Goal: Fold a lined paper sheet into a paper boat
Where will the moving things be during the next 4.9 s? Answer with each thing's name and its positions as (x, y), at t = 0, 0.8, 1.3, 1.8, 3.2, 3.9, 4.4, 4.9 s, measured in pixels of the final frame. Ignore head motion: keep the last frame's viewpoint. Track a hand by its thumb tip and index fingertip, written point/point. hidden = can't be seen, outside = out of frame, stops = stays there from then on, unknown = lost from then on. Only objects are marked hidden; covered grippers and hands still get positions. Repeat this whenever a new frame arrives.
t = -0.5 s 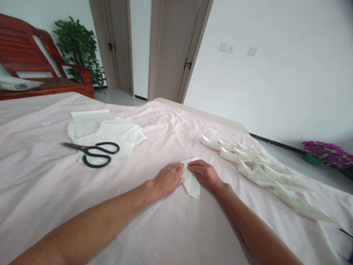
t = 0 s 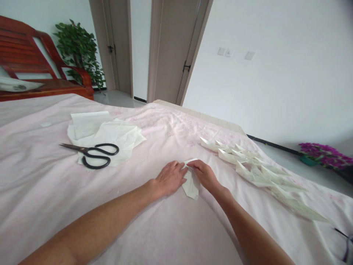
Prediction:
left hand: (186, 179)/(188, 170) (190, 194)/(189, 171) (190, 194)/(190, 173) (190, 194)/(191, 173) (181, 175)/(187, 177) (183, 180)/(187, 179) (178, 171)/(181, 172) (180, 181)/(183, 182)
right hand: (195, 167)/(187, 165) (196, 171)/(195, 159) (195, 168)/(195, 157) (197, 165)/(193, 157) (204, 178)/(202, 178) (205, 184)/(195, 180) (202, 176)/(203, 179) (206, 178)/(201, 174)

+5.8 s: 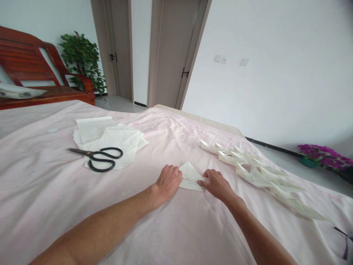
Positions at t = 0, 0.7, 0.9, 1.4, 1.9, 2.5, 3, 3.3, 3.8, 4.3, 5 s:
white lined paper sheet: (190, 177) (190, 179) (192, 176) (190, 157) (189, 165) (189, 173) (188, 171) (188, 172) (188, 171) (193, 173) (190, 171)
left hand: (180, 178)/(179, 179) (185, 179)/(189, 167) (187, 175)/(193, 155) (187, 156)/(182, 156) (181, 162)/(181, 160) (179, 177)/(179, 178) (179, 170)/(180, 171) (177, 169)/(180, 167) (176, 169)/(179, 166) (183, 176)/(188, 177) (181, 187)/(186, 174)
right hand: (200, 180)/(205, 179) (200, 181)/(204, 181) (202, 175)/(203, 176) (198, 169)/(205, 149) (206, 172)/(201, 170) (199, 181)/(196, 182) (203, 177)/(201, 179) (204, 178)/(201, 174) (205, 177)/(200, 175) (206, 178)/(204, 169) (195, 192)/(195, 176)

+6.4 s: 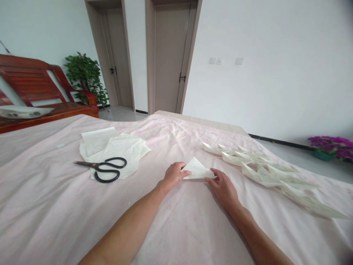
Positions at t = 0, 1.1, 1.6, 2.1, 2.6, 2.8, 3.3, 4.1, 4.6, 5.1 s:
white lined paper sheet: (196, 170) (203, 170) (201, 195) (197, 203) (195, 204) (195, 205) (195, 205) (199, 207) stops
left hand: (190, 173)/(184, 175) (197, 173)/(193, 172) (203, 187)/(207, 184) (201, 183)/(200, 182) (197, 183)/(197, 182) (196, 183)/(197, 182) (195, 184)/(196, 182) (197, 183)/(200, 182) (196, 184)/(196, 187) (196, 187)/(196, 188)
right hand: (208, 179)/(210, 172) (214, 172)/(212, 174) (210, 178)/(208, 165) (205, 179)/(203, 174) (205, 178)/(204, 178) (207, 184)/(204, 181) (209, 184)/(206, 183) (210, 184)/(204, 178) (209, 186)/(198, 181) (218, 187)/(205, 181)

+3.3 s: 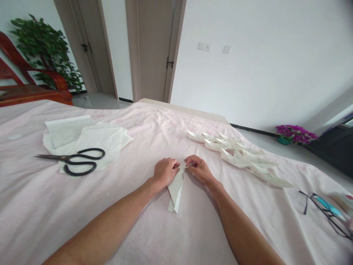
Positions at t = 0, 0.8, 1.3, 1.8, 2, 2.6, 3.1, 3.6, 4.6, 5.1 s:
left hand: (178, 169)/(178, 168) (179, 169)/(182, 167) (178, 169)/(178, 172) (178, 172)/(179, 173) (178, 172)/(180, 173) (178, 172)/(182, 172) (179, 172)/(182, 171) (178, 172)/(182, 171) (176, 172)/(178, 175) (181, 174)/(182, 166)
right hand: (190, 168)/(187, 167) (191, 168)/(186, 163) (191, 170)/(181, 167) (199, 171)/(187, 166) (202, 172)/(191, 163) (191, 169)/(189, 167) (188, 167)/(184, 165) (186, 165)/(185, 165) (184, 163)/(184, 168) (182, 164)/(183, 167)

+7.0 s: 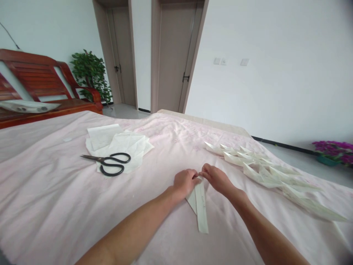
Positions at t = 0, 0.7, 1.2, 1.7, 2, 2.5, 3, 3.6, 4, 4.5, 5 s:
white lined paper sheet: (199, 202) (187, 166) (193, 163) (191, 171) (187, 173) (188, 170) stops
left hand: (201, 181)/(197, 181) (181, 159)/(176, 161) (182, 166)/(175, 167) (181, 165)/(181, 165) (183, 172)/(187, 170) (184, 169)/(187, 167) (187, 172)/(190, 170) (188, 174)/(190, 175) (188, 174)/(192, 172) (189, 175)/(193, 174) (188, 175)/(193, 170)
right hand: (201, 171)/(204, 174) (199, 165)/(200, 169) (206, 161)/(206, 155) (202, 178)/(194, 176) (194, 183)/(188, 181) (196, 178)/(195, 176) (193, 174)/(190, 170) (192, 174)/(193, 174) (191, 174)/(190, 173) stops

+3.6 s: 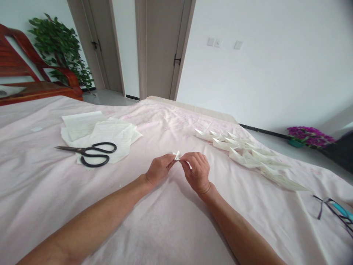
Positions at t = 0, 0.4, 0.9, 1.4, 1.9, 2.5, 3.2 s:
white lined paper sheet: (177, 156) (176, 155) (176, 154) (177, 154) (176, 153) (173, 154) (174, 168)
left hand: (177, 161)/(179, 162) (177, 161)/(181, 158) (177, 162)/(182, 160) (177, 162)/(182, 156) (176, 159)/(179, 159) (177, 160)/(177, 161) (172, 156)/(170, 161)
right hand: (181, 160)/(182, 160) (180, 160)/(178, 159) (179, 160)/(177, 160) (178, 159)/(179, 161) (178, 159)/(179, 161) (180, 159)/(180, 160) (190, 154)/(193, 151)

